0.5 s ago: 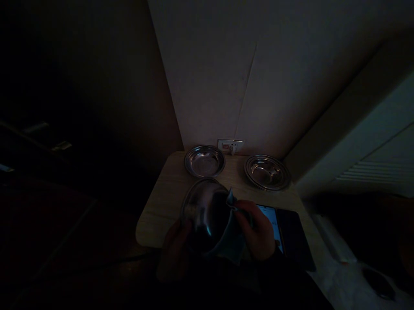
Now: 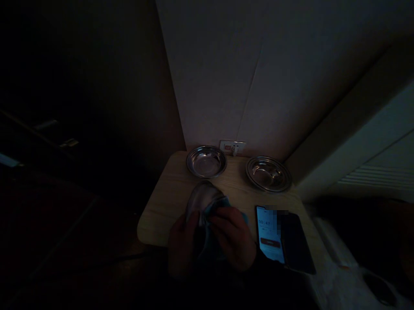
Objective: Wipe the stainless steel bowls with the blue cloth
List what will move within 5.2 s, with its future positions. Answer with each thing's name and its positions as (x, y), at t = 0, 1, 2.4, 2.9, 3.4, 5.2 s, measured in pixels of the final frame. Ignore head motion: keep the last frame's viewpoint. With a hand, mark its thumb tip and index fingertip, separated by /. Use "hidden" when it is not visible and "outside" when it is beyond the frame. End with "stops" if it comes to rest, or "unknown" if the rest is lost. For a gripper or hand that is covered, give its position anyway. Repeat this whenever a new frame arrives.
deep stainless steel bowl: (206, 215) (200, 214) hidden hidden (196, 216) (199, 211)
blue cloth: (213, 226) (218, 229) (223, 230) (220, 227) (227, 227) (215, 220)
right hand: (214, 222)/(208, 215) (214, 206)/(206, 201) (213, 213)/(205, 209) (212, 215)/(205, 211) (227, 201)/(222, 196) (208, 208)/(200, 205)

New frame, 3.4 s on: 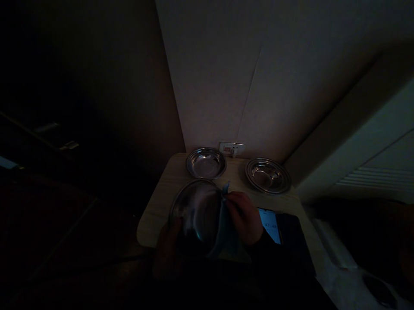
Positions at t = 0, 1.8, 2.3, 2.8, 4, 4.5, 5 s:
deep stainless steel bowl: (196, 218) (199, 213) (204, 208) hidden hidden hidden (206, 221)
blue cloth: (227, 228) (216, 222) (219, 216) (240, 220) (223, 207) (215, 211) (236, 213)
left hand: (180, 217)/(185, 212) (194, 219)/(196, 212) (194, 215)/(197, 218) unknown
right hand: (227, 203)/(222, 198) (209, 210)/(200, 207) (202, 221)/(193, 217) (244, 188)/(239, 184) (215, 221)/(207, 212) (210, 214)/(201, 209) (237, 197)/(232, 191)

